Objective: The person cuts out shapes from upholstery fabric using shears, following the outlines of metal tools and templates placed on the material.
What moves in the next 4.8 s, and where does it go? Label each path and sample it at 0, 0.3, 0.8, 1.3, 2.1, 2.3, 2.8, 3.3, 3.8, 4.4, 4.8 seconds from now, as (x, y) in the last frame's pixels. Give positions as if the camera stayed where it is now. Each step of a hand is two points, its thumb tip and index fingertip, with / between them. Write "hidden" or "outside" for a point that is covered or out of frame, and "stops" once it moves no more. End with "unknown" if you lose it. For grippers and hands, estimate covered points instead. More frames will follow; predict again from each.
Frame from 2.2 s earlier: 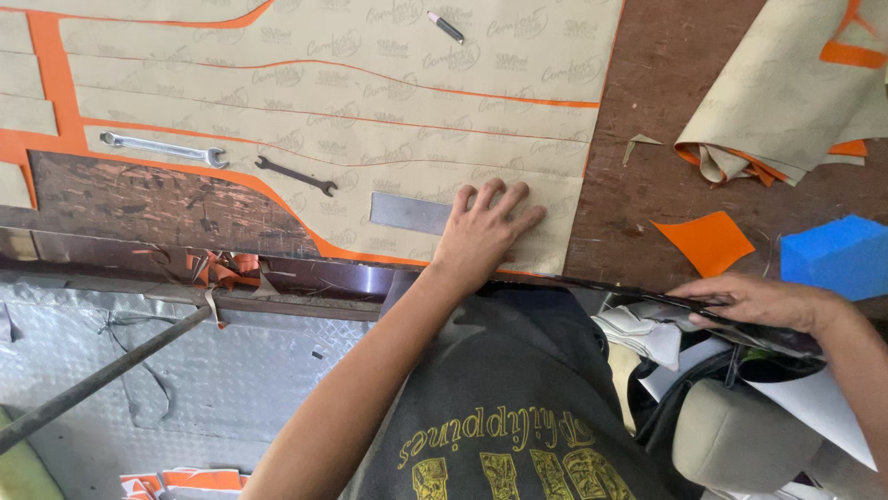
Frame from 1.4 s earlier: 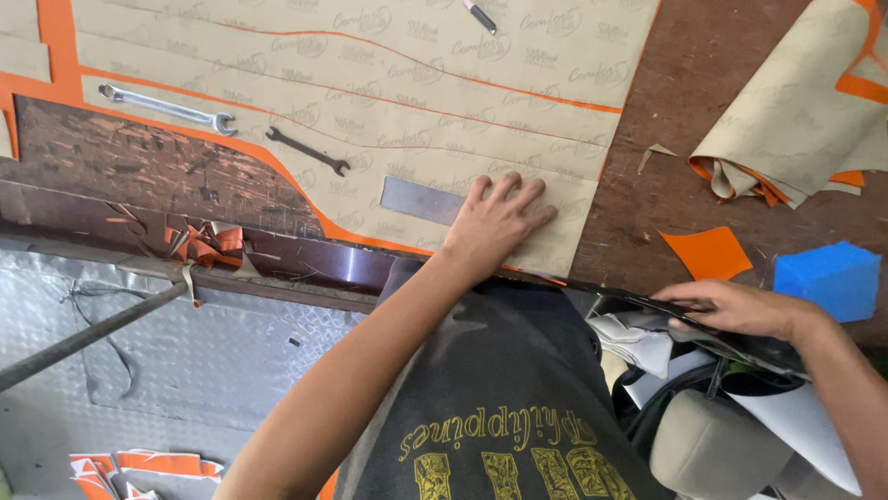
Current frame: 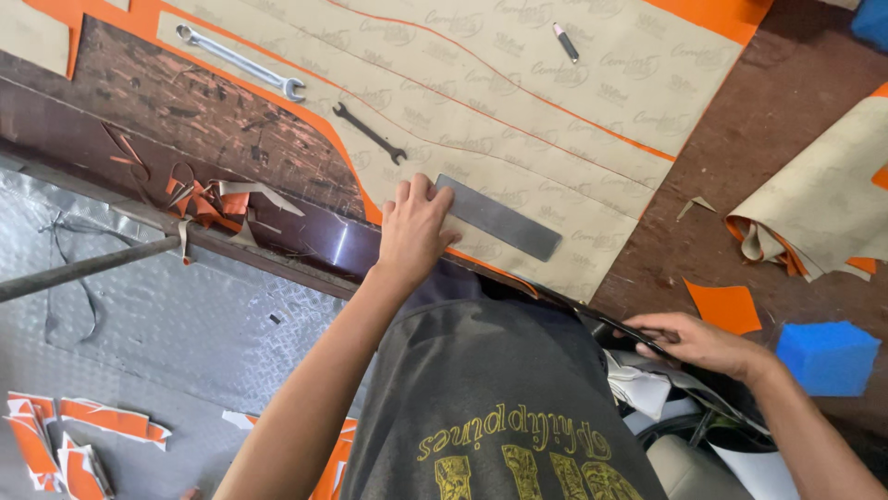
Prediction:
large black shears: (605, 322) (601, 317) (584, 313) (569, 304) (532, 289) (528, 289) (517, 284) (510, 281) (492, 279) (466, 284) (452, 284)
left hand: (456, 238)/(446, 204) (455, 242)/(448, 204) (455, 243)/(449, 205) (453, 241)/(447, 208) (427, 233)/(422, 200) (428, 231)/(421, 199) (410, 216)/(410, 184) (401, 204)/(407, 179) (393, 196)/(403, 179) (380, 185)/(391, 172) (368, 178)/(383, 163)
right hand: (637, 350)/(618, 333) (627, 348)/(610, 330) (613, 343)/(596, 328) (601, 337)/(584, 323) (577, 323)/(558, 315) (573, 323)/(557, 317) (557, 316)/(545, 310) (536, 310)/(526, 305) (518, 312)/(512, 297) (488, 325)/(482, 314) (470, 330)/(465, 316)

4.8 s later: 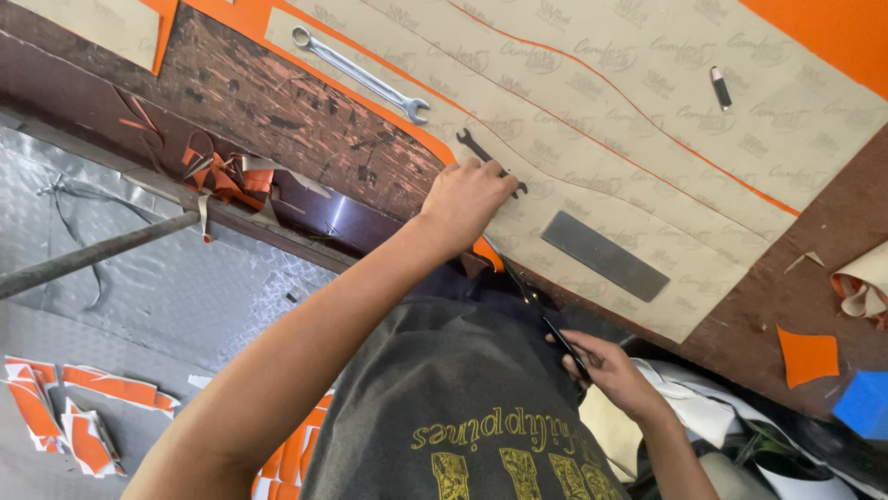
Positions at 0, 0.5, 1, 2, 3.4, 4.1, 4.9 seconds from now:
large black shears: (538, 308) (519, 307) (506, 297) (502, 278) (528, 219) (531, 180) (510, 161)
left hand: (483, 203)/(501, 188) (476, 186)/(486, 168) (468, 178)/(477, 159) (444, 135)/(445, 118) (388, 98)/(357, 74) (380, 95)/(351, 73) (347, 72)/(321, 59)
right hand: (562, 359)/(550, 341) (541, 369)/(526, 340) (519, 364)/(508, 335) (515, 336)/(502, 309) (559, 263)/(544, 256) (573, 216)/(552, 212) (557, 190)/(530, 186)

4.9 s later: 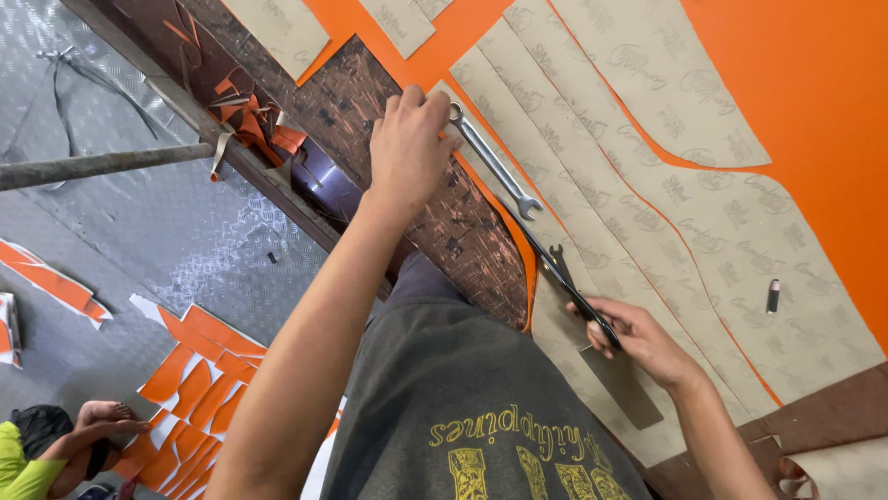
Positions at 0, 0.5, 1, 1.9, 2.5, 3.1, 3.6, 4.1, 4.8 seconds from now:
large black shears: (562, 279) (553, 266) (547, 259) (521, 238) (503, 222) (495, 212) (540, 332) (657, 464) (707, 467)
left hand: (456, 145)/(439, 125) (442, 117)/(427, 89) (441, 120)/(425, 86) (438, 112)/(425, 78) (438, 115)/(422, 83) (436, 114)/(424, 79) (441, 107)/(425, 84) (563, 221)/(572, 213) (641, 429)/(694, 407)
right hand: (596, 330)/(570, 309) (590, 321)/(564, 300) (579, 312)/(556, 292) (550, 284)/(535, 271) (533, 273)/(515, 260) (516, 258)/(505, 248) (577, 398)/(565, 373) outside/(637, 499) outside/(718, 494)

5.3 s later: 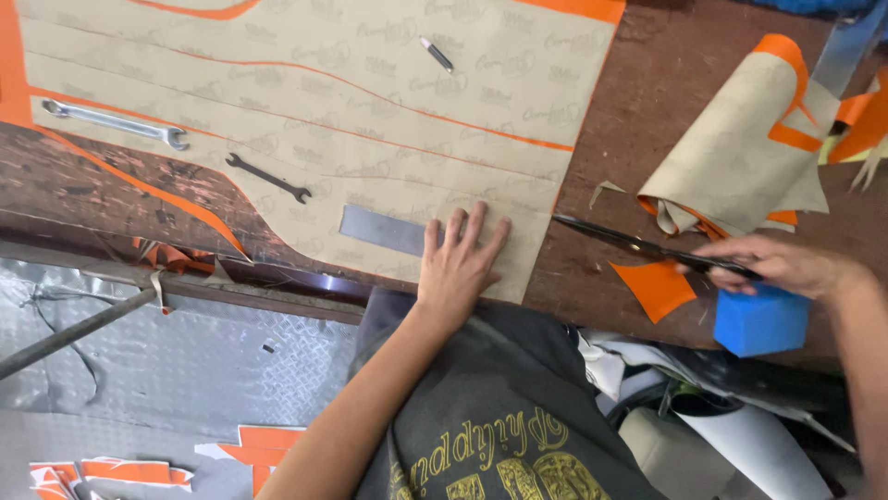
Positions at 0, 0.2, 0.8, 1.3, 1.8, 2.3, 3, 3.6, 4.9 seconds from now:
large black shears: (652, 250) (631, 243) (629, 238) (611, 224) (599, 205) (586, 199) (544, 183) (521, 176) (472, 159)
left hand: (494, 278)/(506, 218) (491, 280)/(505, 219) (497, 278)/(508, 217) (508, 273)/(502, 218) (511, 266)/(493, 213) (510, 265)/(489, 212) (461, 260)/(426, 194) (461, 261)/(427, 194) (411, 240)/(377, 183)
right hand: (741, 270)/(686, 265) (707, 272)/(660, 266) (694, 265)/(665, 252) (685, 253)/(647, 240) (664, 228)/(629, 223) (642, 222)/(616, 221) (612, 200)/(582, 201) (589, 189)/(560, 187) (525, 173)/(514, 171)

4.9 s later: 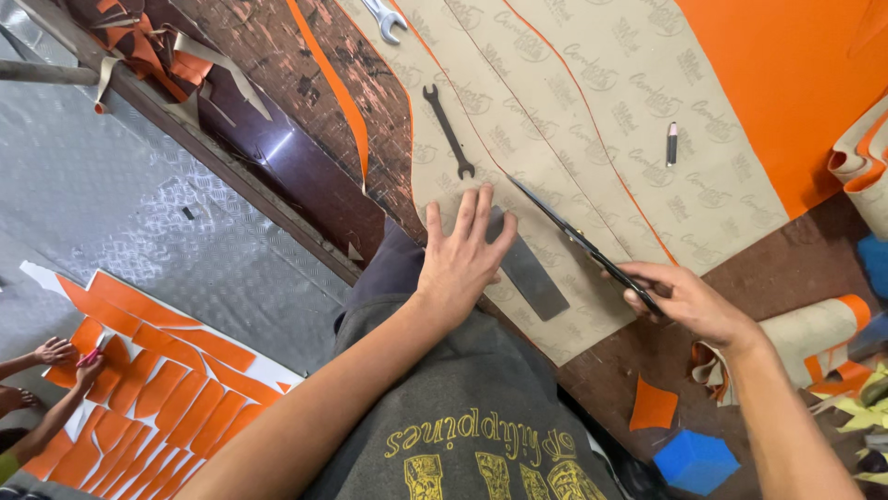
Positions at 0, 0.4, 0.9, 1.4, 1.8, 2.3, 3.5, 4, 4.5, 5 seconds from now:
large black shears: (584, 244) (576, 242) (559, 244) (550, 231) (535, 221) (526, 203) (509, 168) (504, 153) (490, 136) (475, 109)
left hand: (492, 278)/(510, 214) (494, 277)/(512, 212) (492, 280)/(510, 215) (481, 243)/(502, 201) (453, 204)/(431, 126) (453, 205)/(435, 131) (455, 193)/(431, 126) (377, 50)/outside (373, 61)/outside (382, 65)/outside
right hand: (627, 297)/(610, 281) (614, 296)/(598, 276) (586, 302)/(570, 280) (580, 289)/(569, 265) (563, 277)/(547, 259) (551, 259)/(535, 241) (549, 225)/(528, 207) (539, 210)/(525, 194) (522, 184)/(508, 175) (504, 157)/(493, 148)

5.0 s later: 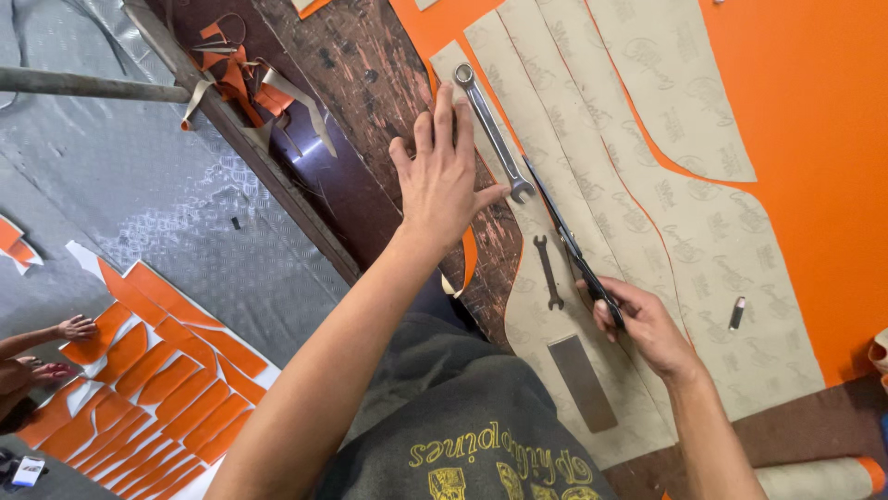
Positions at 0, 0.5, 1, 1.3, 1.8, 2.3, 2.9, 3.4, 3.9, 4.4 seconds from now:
large black shears: (573, 249) (562, 234) (554, 211) (550, 196) (546, 177) (538, 164) (555, 166) (625, 34) (625, 28) (612, 43)
left hand: (505, 198)/(456, 104) (503, 198)/(459, 103) (506, 199)/(462, 104) (508, 199)/(466, 104) stops
right hand: (594, 306)/(579, 286) (597, 295)/(571, 271) (579, 271)/(563, 254) (573, 255)/(559, 239) (567, 231)/(554, 219) (557, 219)/(544, 208) (591, 210)/(568, 206) (726, 1)/(687, 20) (711, 5)/(670, 17) (713, 3)/(670, 10)

